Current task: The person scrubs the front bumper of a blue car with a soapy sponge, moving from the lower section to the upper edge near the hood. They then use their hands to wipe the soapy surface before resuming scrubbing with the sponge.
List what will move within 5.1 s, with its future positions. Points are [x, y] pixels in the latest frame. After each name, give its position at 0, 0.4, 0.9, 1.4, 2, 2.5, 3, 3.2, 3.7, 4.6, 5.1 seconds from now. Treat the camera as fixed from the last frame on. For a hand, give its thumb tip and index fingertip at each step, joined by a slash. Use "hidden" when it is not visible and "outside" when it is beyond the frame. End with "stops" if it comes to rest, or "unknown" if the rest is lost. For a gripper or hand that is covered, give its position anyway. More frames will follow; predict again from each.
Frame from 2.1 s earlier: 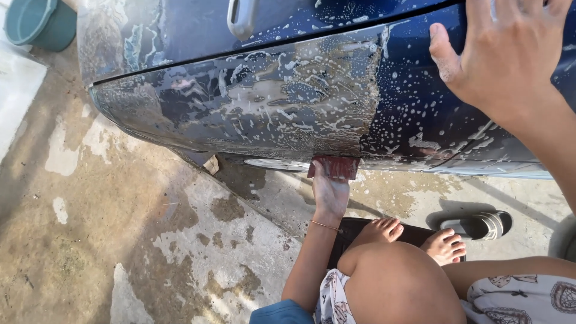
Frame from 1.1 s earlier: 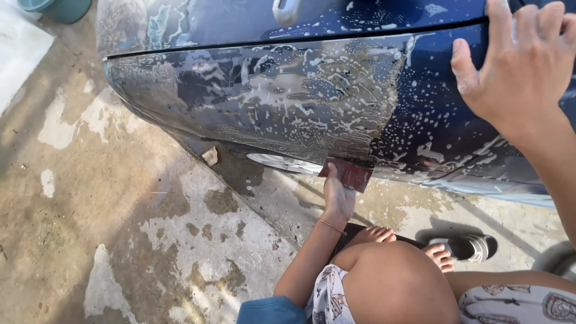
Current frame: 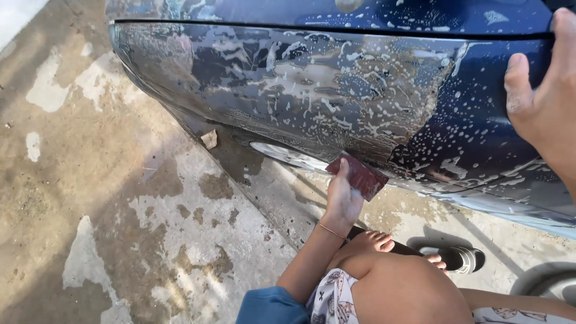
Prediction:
maroon and tan scouring pad (sandpaper sheet): [358, 176] [360, 166] [364, 145] [367, 144] [419, 140] [363, 166] [344, 168] [361, 177] [358, 173] [356, 181] [358, 174]
left hand: [345, 163]/[356, 167] [350, 148]/[339, 155] [356, 136]/[361, 130] [356, 135]/[357, 127] [358, 125]/[361, 102] [357, 92]/[350, 60] [360, 97]/[351, 59] [362, 95]/[352, 57] [364, 95]/[355, 57] [363, 96]/[351, 62] [362, 95]/[351, 64]
right hand: [517, 59]/[549, 22] [521, 59]/[571, 19] [534, 53]/outside [402, 160]/[419, 123] [424, 159]/[435, 126] [374, 176]/[346, 166] [341, 180]/[325, 166] [361, 188]/[341, 172] [355, 184]/[337, 169] [353, 195]/[334, 176] [353, 196]/[338, 173]

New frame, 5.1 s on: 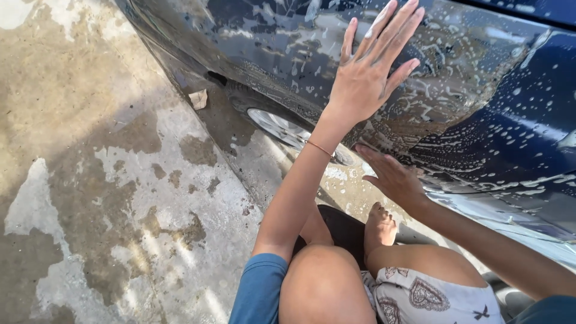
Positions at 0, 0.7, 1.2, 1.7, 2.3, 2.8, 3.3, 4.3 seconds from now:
maroon and tan scouring pad (sandpaper sheet): [374, 156] [376, 151] [371, 152] [371, 155] [400, 172] [380, 154] [369, 145] [378, 152]
left hand: [418, 64]/[419, 22] [417, 66]/[418, 21] [420, 65]/[422, 19] [420, 63]/[424, 18] [388, 149]/[393, 93] [356, 115]/[392, 94] [345, 112]/[390, 93] [359, 122]/[383, 96]
right hand: [363, 178]/[355, 151] [355, 180]/[351, 149] [354, 178]/[353, 148] [357, 178]/[354, 149] [397, 189]/[391, 172] [368, 167]/[364, 149] [358, 161]/[354, 139] [368, 166]/[360, 146]

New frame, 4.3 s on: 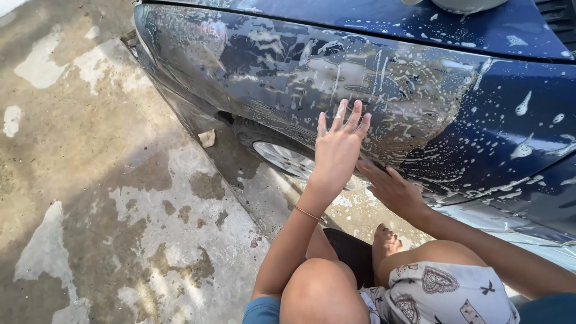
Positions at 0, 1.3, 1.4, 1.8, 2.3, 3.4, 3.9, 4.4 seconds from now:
maroon and tan scouring pad (sandpaper sheet): [372, 169] [395, 162] [396, 159] [399, 153] [412, 145] [501, 93] [492, 97] [513, 99]
left hand: [351, 142]/[369, 119] [342, 144]/[370, 118] [343, 147]/[370, 118] [358, 145]/[378, 120] [393, 146]/[397, 136] [383, 137]/[385, 124] [399, 95]/[421, 69] [415, 47]/[410, 49]
right hand: [365, 183]/[355, 165] [385, 182]/[394, 147] [391, 182]/[394, 151] [391, 176]/[394, 149] [411, 166]/[414, 144] [440, 123]/[451, 87] [445, 125]/[462, 80] [462, 124]/[468, 87]

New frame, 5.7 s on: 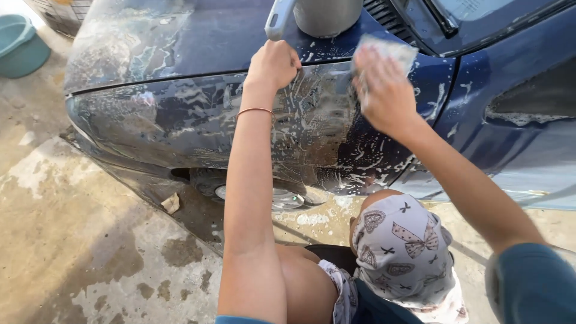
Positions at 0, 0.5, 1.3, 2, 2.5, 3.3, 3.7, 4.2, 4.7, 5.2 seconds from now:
maroon and tan scouring pad (sandpaper sheet): [384, 65] [340, 98] [355, 96] [345, 108] [352, 82] [359, 79] [374, 68] [329, 105] [346, 82] [355, 70]
left hand: [285, 66]/[301, 73] [279, 67]/[298, 72] [273, 66]/[296, 75] [275, 65]/[297, 74] [273, 67]/[297, 73] [282, 68]/[296, 72] [283, 69]/[295, 73] [283, 68]/[297, 72] [280, 70]/[296, 71] [277, 73]/[296, 71]
right hand: [358, 93]/[347, 67] [338, 116]/[319, 91] [340, 119]/[333, 92] [340, 126]/[319, 105] [339, 103]/[333, 74] [337, 105]/[332, 80] [337, 96]/[340, 69] [325, 131]/[308, 105] [330, 106]/[323, 78] [334, 90]/[326, 67]

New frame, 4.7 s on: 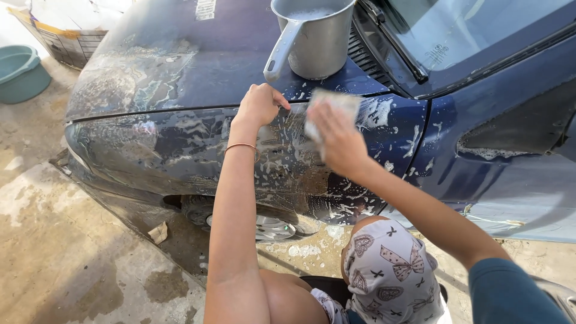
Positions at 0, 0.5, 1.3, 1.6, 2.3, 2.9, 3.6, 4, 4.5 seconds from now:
maroon and tan scouring pad (sandpaper sheet): [332, 117] [340, 106] [324, 184] [316, 197] [313, 172] [340, 168] [336, 159] [335, 167] [328, 154]
right hand: [318, 138]/[311, 113] [321, 124]/[314, 103] [333, 192]/[306, 181] [328, 199]/[299, 195] [318, 193]/[295, 182] [337, 195]/[317, 176] [344, 173]/[318, 159] [333, 180]/[317, 162] [329, 169]/[312, 149]

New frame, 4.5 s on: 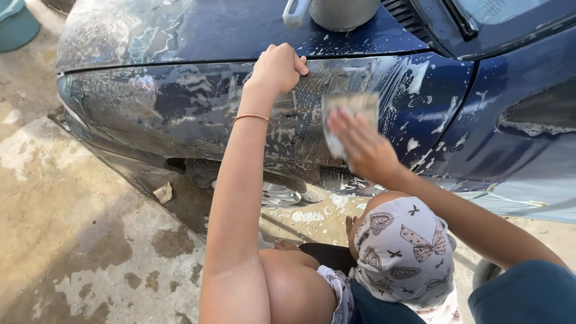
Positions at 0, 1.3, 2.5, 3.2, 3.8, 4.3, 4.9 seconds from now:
maroon and tan scouring pad (sandpaper sheet): [351, 122] [346, 80] [342, 140] [328, 164] [337, 144] [341, 138] [350, 75]
left hand: [300, 62]/[303, 74] [268, 66]/[286, 66] [276, 68]/[284, 71] [288, 70]/[285, 74] [281, 70]/[280, 80] [278, 71]/[282, 77] [287, 80]/[292, 75]
right hand: [349, 140]/[334, 116] [333, 110]/[323, 85] [353, 145]/[327, 131] [340, 173]/[313, 163] [342, 169]/[313, 155] [356, 147]/[327, 137] [339, 99]/[330, 72]

